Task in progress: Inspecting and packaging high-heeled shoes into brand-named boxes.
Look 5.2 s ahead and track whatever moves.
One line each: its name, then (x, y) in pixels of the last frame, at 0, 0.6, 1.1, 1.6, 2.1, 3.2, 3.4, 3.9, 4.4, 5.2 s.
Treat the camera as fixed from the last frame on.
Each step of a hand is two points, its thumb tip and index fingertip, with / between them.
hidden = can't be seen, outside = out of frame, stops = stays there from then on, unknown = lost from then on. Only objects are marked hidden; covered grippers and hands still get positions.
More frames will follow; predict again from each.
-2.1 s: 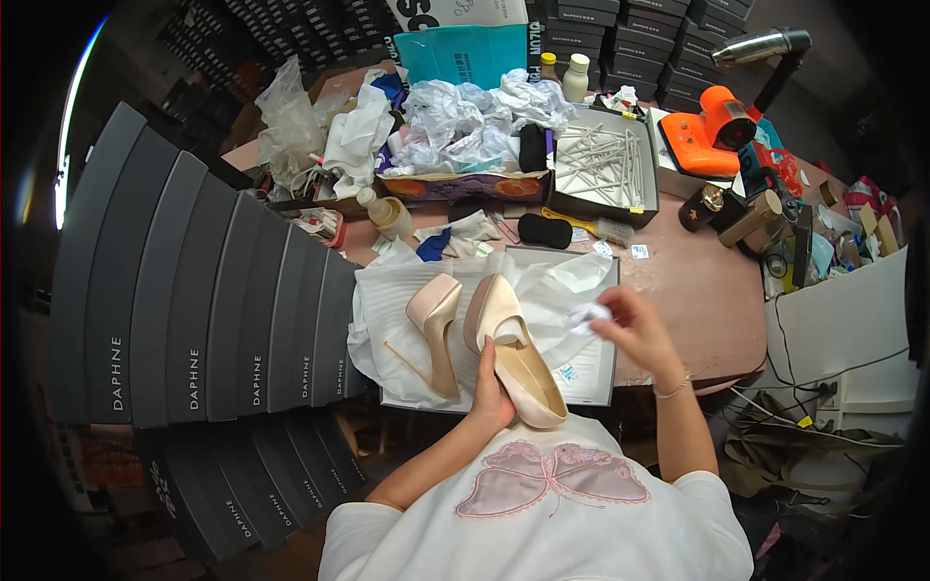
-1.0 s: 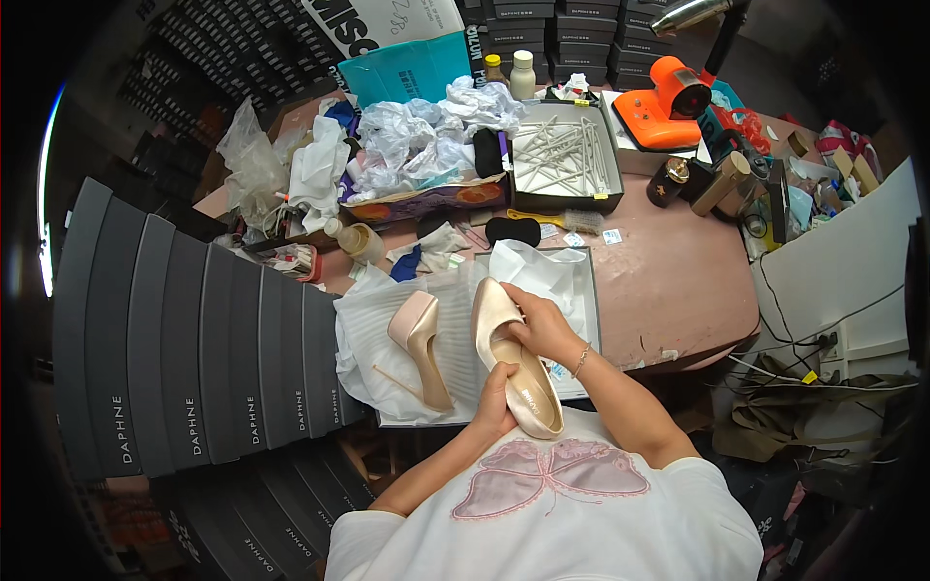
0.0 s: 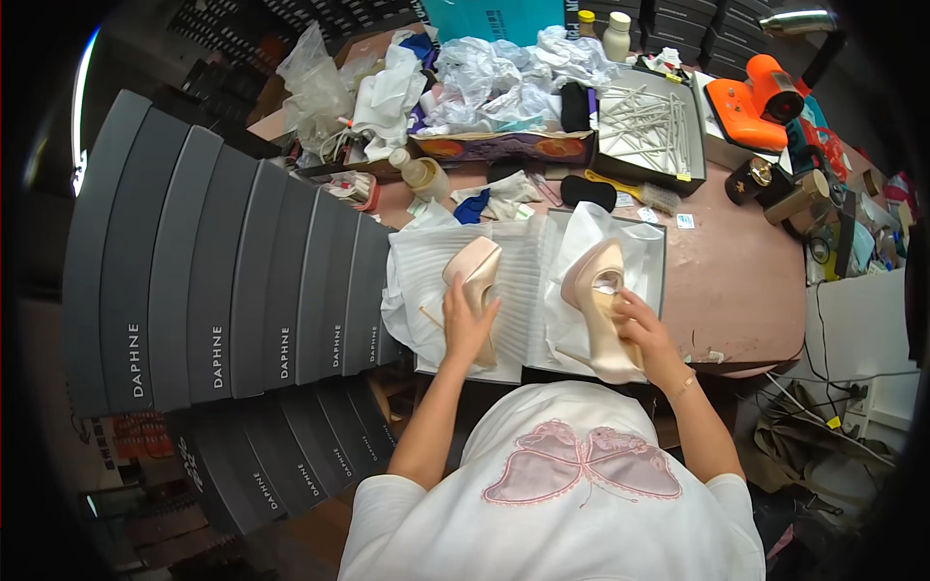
champagne satin high-heeled shoe: (602, 311) (583, 310) (614, 283) (584, 298) (592, 300) (708, 312) (714, 297) stops
champagne satin high-heeled shoe: (474, 290) (490, 307) (474, 268) (522, 296) (533, 300) (628, 308) (583, 333) (709, 326) (753, 351) hidden
small white paper wad: (606, 283) (588, 291) hidden hidden hidden hidden hidden hidden hidden hidden
white fabric shoe bag: (596, 254) (596, 254) (596, 254) (596, 254) (596, 254) (596, 254) (596, 254) (604, 290) (683, 240) (635, 407)
left hand: (491, 300)/(454, 271) (475, 333)/(476, 306) (486, 297)/(482, 260) (526, 327)/(535, 294) (526, 286)/(545, 276) (613, 325)/(610, 303) (606, 371)/(610, 346) (593, 246)/(575, 244) (622, 236)/(652, 216) (593, 498)/(619, 493)
right hand: (619, 339)/(620, 334) (595, 327)/(589, 317) (618, 309)/(619, 266) (595, 329)/(582, 277) (608, 302)/(592, 257) (714, 288)/(726, 270) (657, 371)/(642, 302) (727, 377)/(692, 348) (773, 411)/(728, 367) (640, 355)/(618, 332)

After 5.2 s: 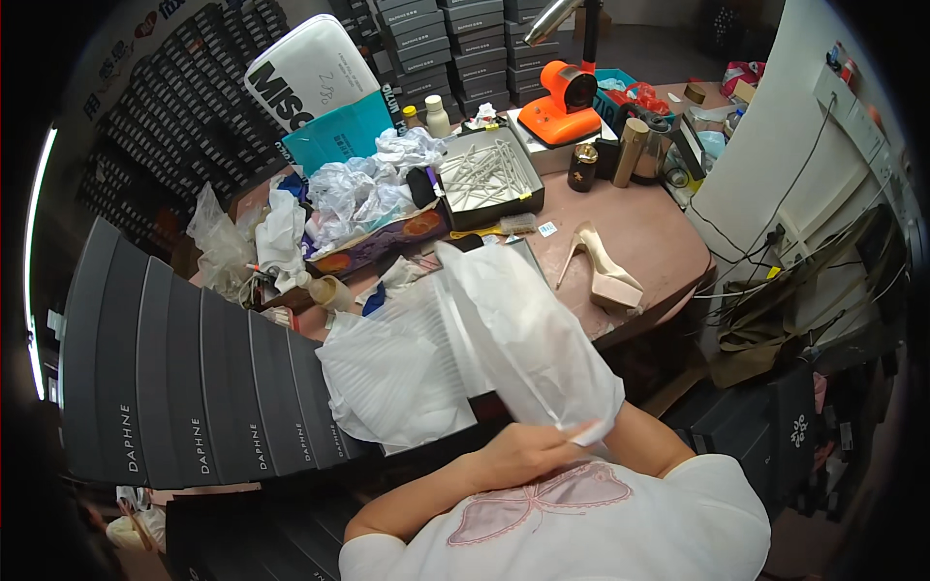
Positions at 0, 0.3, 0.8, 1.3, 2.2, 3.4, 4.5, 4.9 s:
champagne satin high-heeled shoe: (606, 272) (606, 272) (606, 272) (606, 272) (595, 266) (609, 281) (618, 272) (574, 320)
white fabric shoe bag: (530, 341) (631, 286) (668, 280) (663, 260) stops
white fabric shoe bag: (378, 378) (378, 378) (378, 378) (378, 378) (312, 319) (400, 302) (506, 296) (510, 255)
ribbed white foam sheet: (407, 363) (407, 363) (407, 363) (401, 370) (388, 328) (383, 354) (375, 278) (370, 267)
left hand: (576, 457)/(595, 438) (605, 419)/(628, 385) (386, 345)/(369, 337) (316, 366)/(311, 355) (216, 305)/(214, 299) (418, 381)/(417, 376) (456, 315)/(449, 312) (478, 296)/(478, 287)
right hand: (539, 327)/(515, 324) (634, 283)/(622, 280) (673, 338)/(677, 337) (551, 340)/(541, 333) (591, 273)/(600, 266) (613, 323)/(623, 306) (676, 312)/(632, 300) (592, 322)/(570, 323)

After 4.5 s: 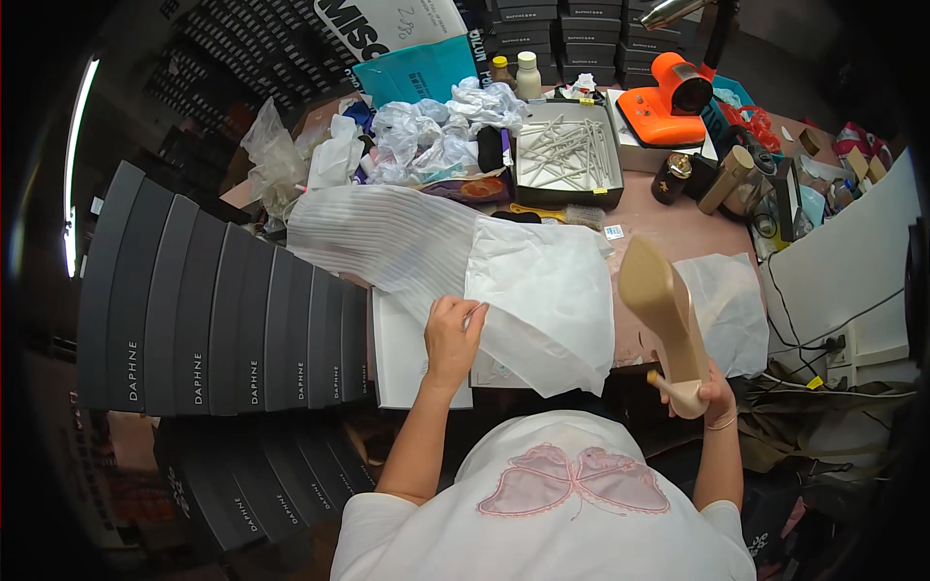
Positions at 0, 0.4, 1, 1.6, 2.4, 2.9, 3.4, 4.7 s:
champagne satin high-heeled shoe: (666, 322) (600, 354) (616, 356) hidden hidden hidden hidden hidden
white fabric shoe bag: (541, 302) (556, 266) (554, 263) (608, 286) (622, 343) (660, 401) (611, 343) (730, 302)
ribbed white foam sheet: (400, 254) (381, 261) (381, 261) (381, 261) (381, 261) (381, 261) (434, 259) (521, 292)
left hand: (482, 306)/(475, 300) (504, 304)/(508, 294) (575, 337)/(587, 322) (609, 448)/(626, 414) (597, 409)/(614, 373) (565, 364)/(569, 337) (547, 323)/(551, 310) (537, 335)/(533, 301)
right hand: (702, 393)/(668, 354) (616, 366)/(597, 352) (638, 343)/(603, 332) (572, 349)/(589, 310) (664, 341)/(633, 319) (687, 402)/(666, 382) (616, 369)/(597, 346) (731, 329)/(723, 293)

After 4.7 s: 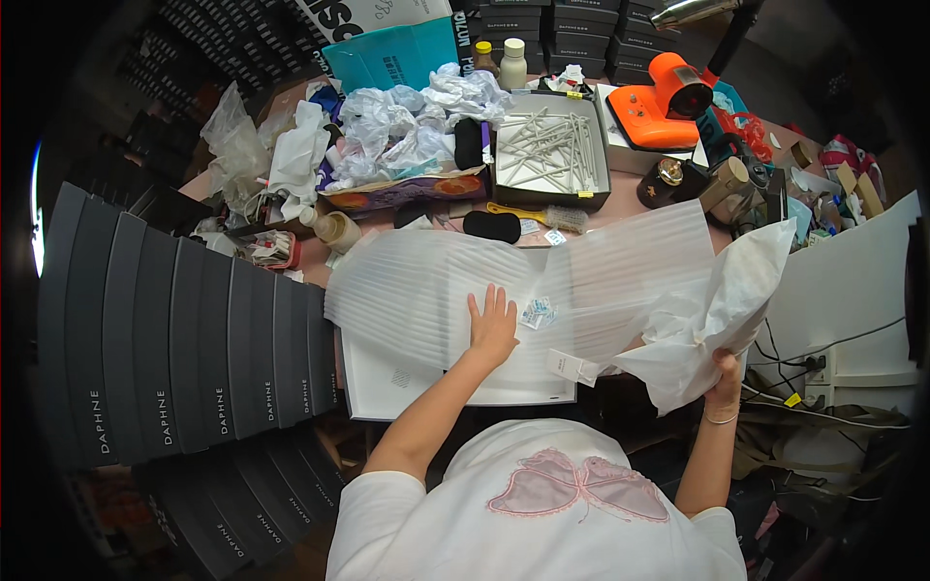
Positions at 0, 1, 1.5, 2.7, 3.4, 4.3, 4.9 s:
white fabric shoe bag: (702, 334) (702, 334) (702, 334) (704, 323) (714, 316) (484, 327) (523, 307)
white fabric shoe bag: (715, 320) (552, 325) (494, 331) hidden hidden hidden hidden
ribbed white foam sheet: (501, 305) (482, 312) (498, 325) (561, 332) (608, 328) stops
left hand: (513, 342)/(510, 307) (493, 277)/(489, 270) (402, 396)/(401, 398) (527, 333)/(517, 309) (673, 325)/(662, 327) (413, 361)/(409, 293) (513, 320)/(504, 302)
right hand: (718, 356)/(712, 316) (563, 365)/(550, 327) (500, 356)/(511, 334) (693, 377)/(715, 362) (766, 281)/(760, 279) (664, 360)/(621, 315) (538, 325)/(553, 305)

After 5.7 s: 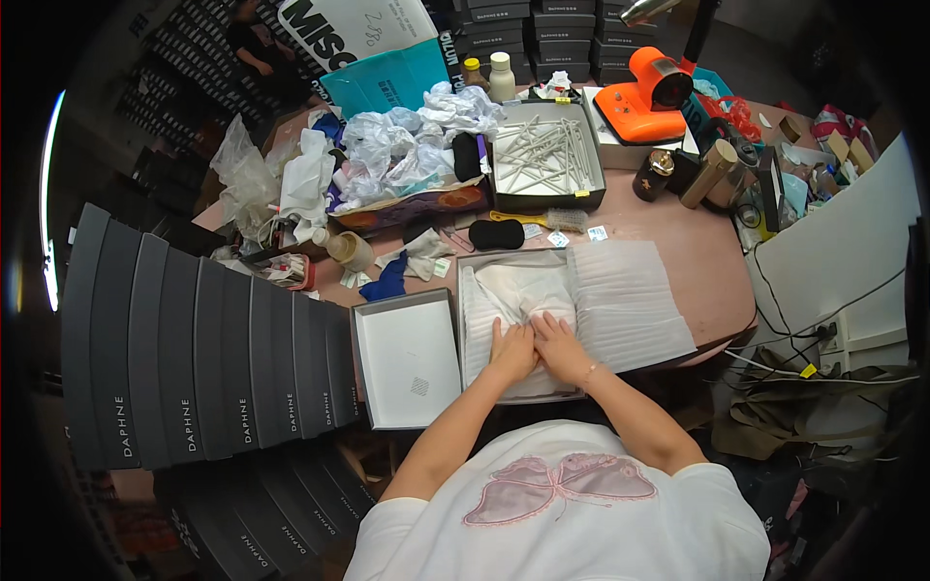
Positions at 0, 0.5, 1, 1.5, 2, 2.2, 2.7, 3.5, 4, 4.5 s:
ribbed white foam sheet: (610, 308) (611, 300) (516, 326) hidden hidden hidden hidden hidden hidden hidden
gray shoebox base with white interior: (520, 327) (520, 327) (520, 327) (527, 333) (515, 330) (579, 320) (719, 281) stops
gray shoebox lid with white logo: (408, 360) (409, 362) (362, 367) (526, 325) (521, 323) (587, 312) (736, 277) stops
gray shoebox base with white interior: hidden hidden hidden hidden hidden hidden hidden (107, 423) (305, 368) (502, 348)
gray shoebox lid with white logo: hidden hidden hidden hidden hidden hidden hidden (77, 355) (345, 304) (521, 324)
left hand: (536, 348)/(529, 328) (467, 395)/(451, 380) (399, 427)/(400, 414) (469, 349)/(462, 335) (464, 349)/(468, 352) (537, 361)/(531, 347) (591, 386)/(590, 367) (444, 450)/(430, 430) (296, 379)/(305, 345) (436, 337)/(455, 321)
right hand: (540, 356)/(531, 336) (602, 318)/(599, 306) (507, 341)/(506, 304) (579, 311)/(584, 320) (559, 321)/(564, 313) (631, 309)/(633, 297) (693, 324)/(704, 274) (132, 421)/(121, 430) (391, 330)/(365, 267) (497, 373)/(498, 321)

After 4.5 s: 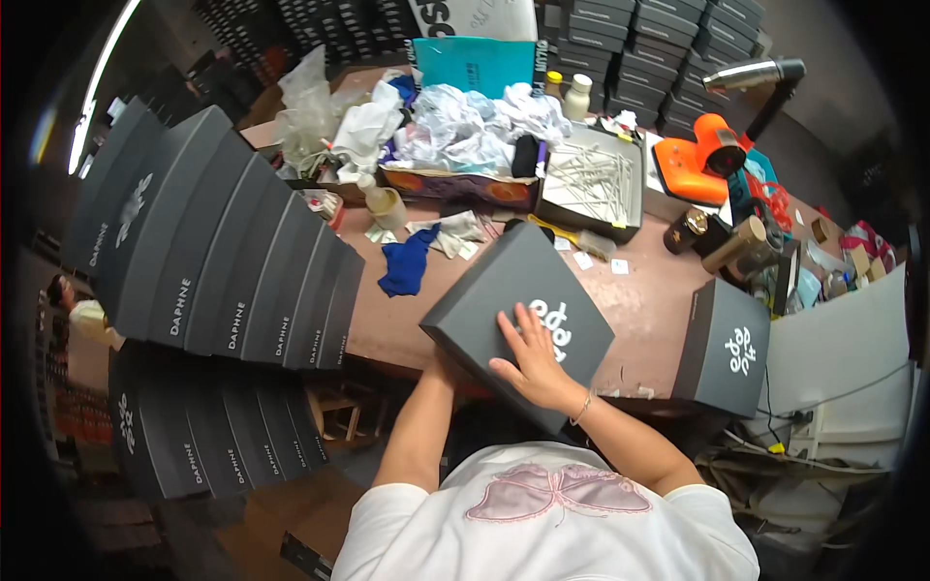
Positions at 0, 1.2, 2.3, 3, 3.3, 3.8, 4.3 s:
gray shoebox base with white interior: (509, 337) (528, 325) stops
gray shoebox lid with white logo: (530, 322) (538, 312) (402, 306) stops
ribbed white foam sheet: hidden hidden (523, 336) (431, 358) (469, 346) (463, 333) (532, 336)
shoe wrapped in white bag: hidden hidden hidden (502, 341) (610, 325) (626, 331) (626, 331)
left hand: (445, 310)/(467, 302) (458, 322)/(466, 334) (553, 425)/(561, 419) (464, 347)/(452, 319) (480, 347)/(478, 317) (484, 382)/(484, 350) (442, 345)/(434, 324)
right hand: (500, 357)/(515, 310) (617, 347)/(602, 344) (557, 343)/(556, 338) (516, 362)/(522, 341) (630, 343)/(632, 328) (537, 352)/(534, 337) (647, 314)/(644, 313)

